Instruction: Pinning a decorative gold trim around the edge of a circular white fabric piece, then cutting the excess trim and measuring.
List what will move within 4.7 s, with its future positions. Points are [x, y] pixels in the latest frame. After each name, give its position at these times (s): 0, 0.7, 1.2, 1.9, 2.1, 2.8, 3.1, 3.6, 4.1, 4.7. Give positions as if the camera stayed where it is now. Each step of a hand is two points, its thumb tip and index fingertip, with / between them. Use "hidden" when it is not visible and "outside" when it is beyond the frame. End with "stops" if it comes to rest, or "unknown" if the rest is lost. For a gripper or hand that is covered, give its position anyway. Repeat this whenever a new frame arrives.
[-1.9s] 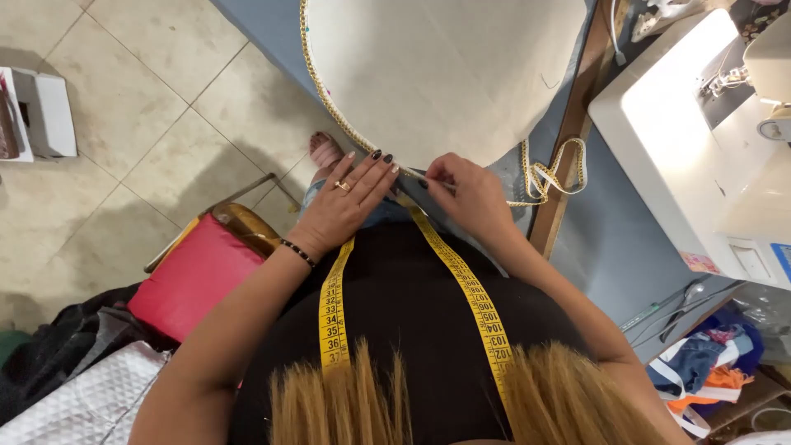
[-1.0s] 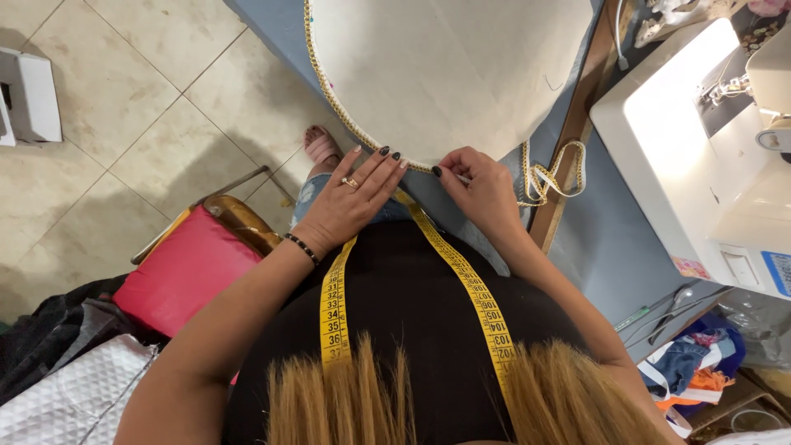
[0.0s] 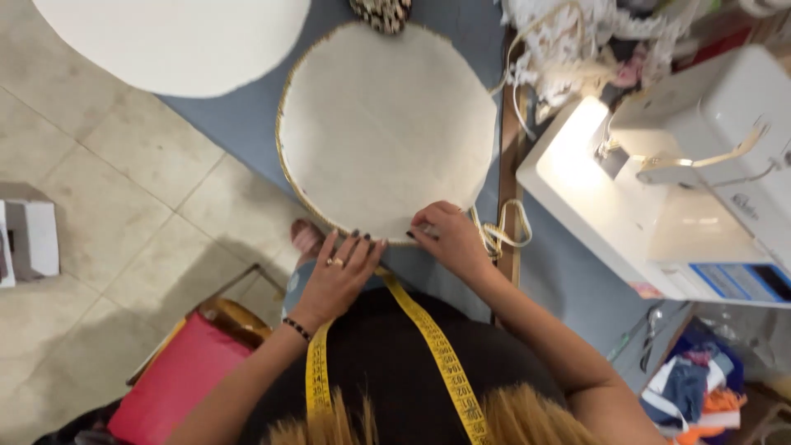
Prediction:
white fabric circle: [388, 132] [386, 133] [388, 131] [391, 156] stops
right hand: [413, 233]/[414, 223] outside outside/[407, 10] [410, 242]/[404, 239] [409, 243]/[403, 241] [405, 245]/[400, 240] [405, 244]/[400, 241] [402, 245]/[399, 243] [402, 244]/[398, 240] [396, 241]/[390, 238]

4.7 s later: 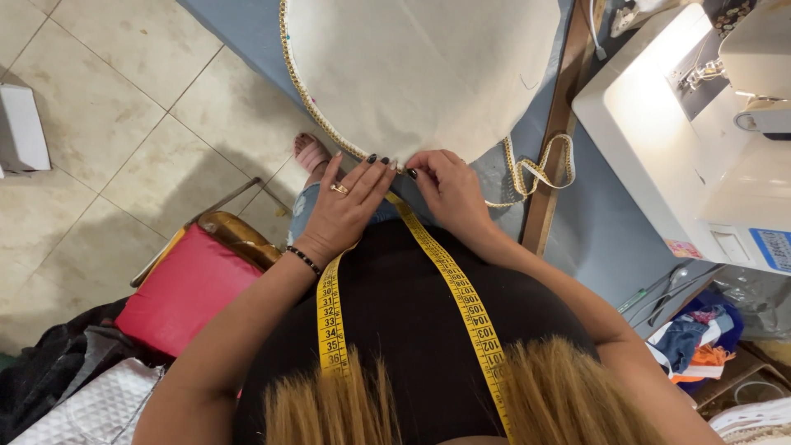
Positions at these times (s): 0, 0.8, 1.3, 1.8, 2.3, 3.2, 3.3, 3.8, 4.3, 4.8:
white fabric circle: [420, 67] [427, 58] [425, 57] [435, 67] [431, 59] [461, 30] [453, 41] [429, 54] stops
gold braided trim: [402, 171] [399, 172] [394, 176] [387, 197] [364, 184] [334, 98] [332, 104] [354, 133] stops
left hand: [381, 189]/[395, 169] [341, 144]/[326, 142] [342, 137]/[330, 140] [335, 126]/[300, 99] [305, 92]/[302, 33] [309, 32]/outside [306, 73]/[328, 52] [314, 98]/[336, 77] [316, 106]/[337, 80] [308, 123]/[330, 102]
right hand: [418, 170]/[411, 167] [447, 180]/[444, 153] [464, 168]/[458, 161] [476, 97]/[477, 73] [539, 17]/outside [401, 178]/[408, 164] [399, 190]/[408, 170] [401, 183]/[415, 174] [382, 195]/[384, 187] [384, 195]/[386, 189]

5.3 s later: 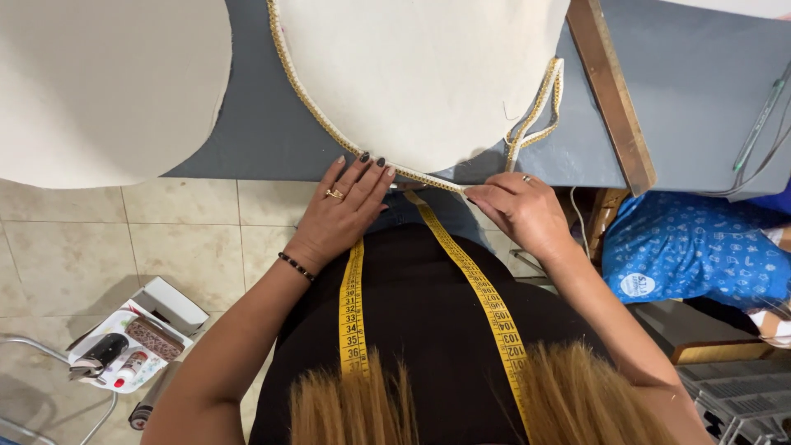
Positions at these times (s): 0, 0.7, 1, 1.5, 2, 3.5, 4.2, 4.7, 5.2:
gold braided trim: [415, 176] [433, 172] [434, 169] [437, 169] [439, 169] [450, 177] [448, 179] [435, 177] [432, 177]
left hand: [388, 201]/[393, 172] [412, 201]/[413, 175] [412, 201]/[413, 175] [414, 200]/[418, 176] [414, 199]/[419, 175] [416, 208]/[426, 186] [404, 205]/[428, 182] [409, 193]/[415, 181] [409, 195]/[415, 181]
right hand: [472, 197]/[470, 192] [476, 173]/[473, 174] [477, 166]/[473, 168] [479, 161]/[471, 165] [486, 161]/[477, 167] outside outside unknown

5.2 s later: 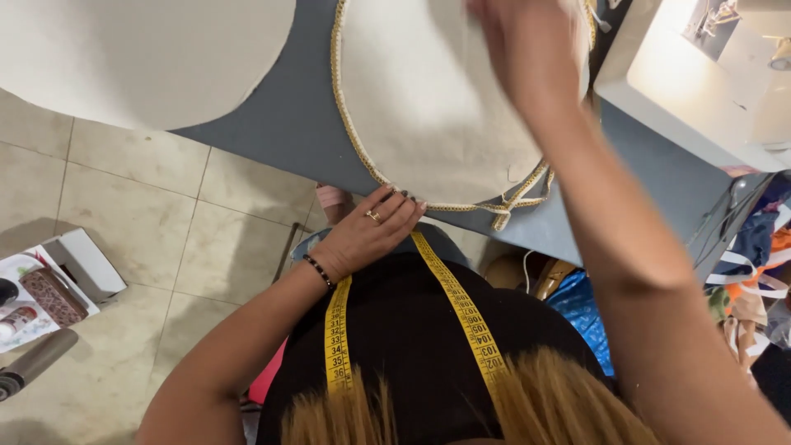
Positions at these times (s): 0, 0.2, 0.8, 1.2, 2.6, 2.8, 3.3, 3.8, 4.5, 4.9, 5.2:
white fabric circle: [457, 87] [457, 87] [460, 102] stops
gold braided trim: [438, 208] [439, 205] [429, 205] [426, 203] [426, 204] [425, 203] [426, 202] [424, 202] [403, 196] [390, 191] [391, 187]
left hand: [412, 217]/[422, 207] [413, 217]/[422, 206] [416, 216]/[423, 206] [413, 217]/[420, 208] [404, 216]/[424, 202] [405, 220]/[427, 207] [402, 217]/[416, 209] [387, 205]/[401, 182] [362, 190]/[359, 171] [371, 186]/[362, 173] [372, 190]/[369, 181]
right hand: [483, 3]/[480, 11] [444, 177]/[437, 171] [440, 208]/[439, 201] [438, 207]/[436, 203] [438, 204]/[435, 199] [436, 203]/[433, 199] [438, 205]/[440, 191] [465, 205]/[462, 200] [422, 204]/[423, 181] [394, 201]/[396, 181] [405, 196]/[406, 189]

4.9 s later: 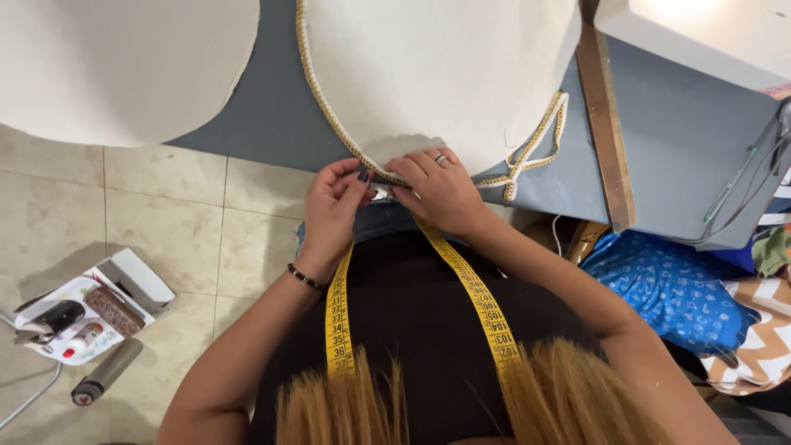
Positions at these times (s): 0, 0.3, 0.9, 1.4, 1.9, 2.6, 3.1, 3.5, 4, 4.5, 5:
white fabric circle: [440, 74] [442, 72] [444, 68] [445, 66] [432, 70] [433, 73] [432, 72] [433, 43] [428, 46] [442, 26] [427, 39]
gold braided trim: [386, 176] [385, 172] [383, 168] [388, 169] [387, 181] [402, 186] [402, 185] [397, 188] [391, 182] [362, 173] [348, 157]
left hand: [364, 174]/[355, 162] [366, 177]/[364, 169] [358, 156]/[350, 157] [361, 133]/[351, 137] [370, 167]/[356, 162] [381, 177]/[361, 171] [381, 174]/[354, 162] [342, 152]/[331, 144] [312, 102]/[296, 89] outside [306, 147]/[324, 123]
right hand: [392, 186]/[389, 165] [399, 179]/[399, 172] [400, 180]/[400, 179] [407, 188]/[405, 175] [404, 199]/[402, 186] [424, 186]/[418, 181] [421, 194]/[419, 178] [501, 94]/[501, 68] [550, 61]/[568, 32] [521, 115]/[552, 83] [385, 199]/[382, 171]

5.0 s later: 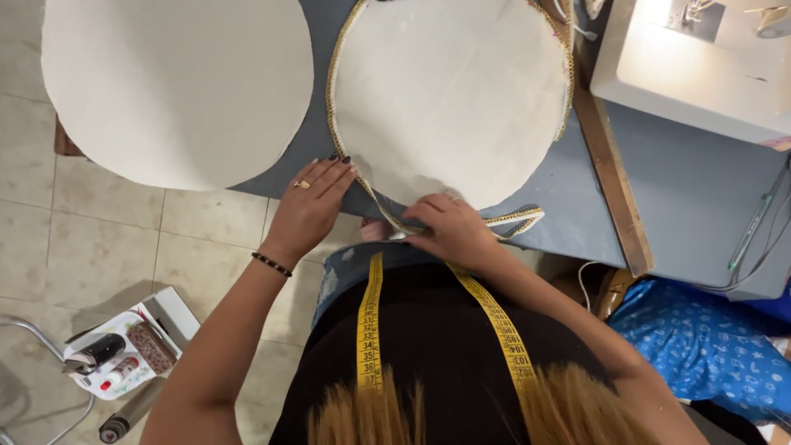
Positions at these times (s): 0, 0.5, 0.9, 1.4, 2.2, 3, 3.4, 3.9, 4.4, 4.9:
gold braided trim: [376, 199] [379, 206] [376, 201] [384, 204] [398, 204] [399, 205] stops
left hand: [341, 191]/[357, 171] [352, 197]/[358, 175] [360, 209]/[365, 190] [369, 215]/[370, 193] [383, 224]/[385, 200] [385, 226]/[388, 199] stops
right hand: [407, 236]/[405, 211] [406, 227]/[398, 217] [387, 219]/[391, 214] [405, 220]/[401, 215] [418, 217]/[411, 209] stops

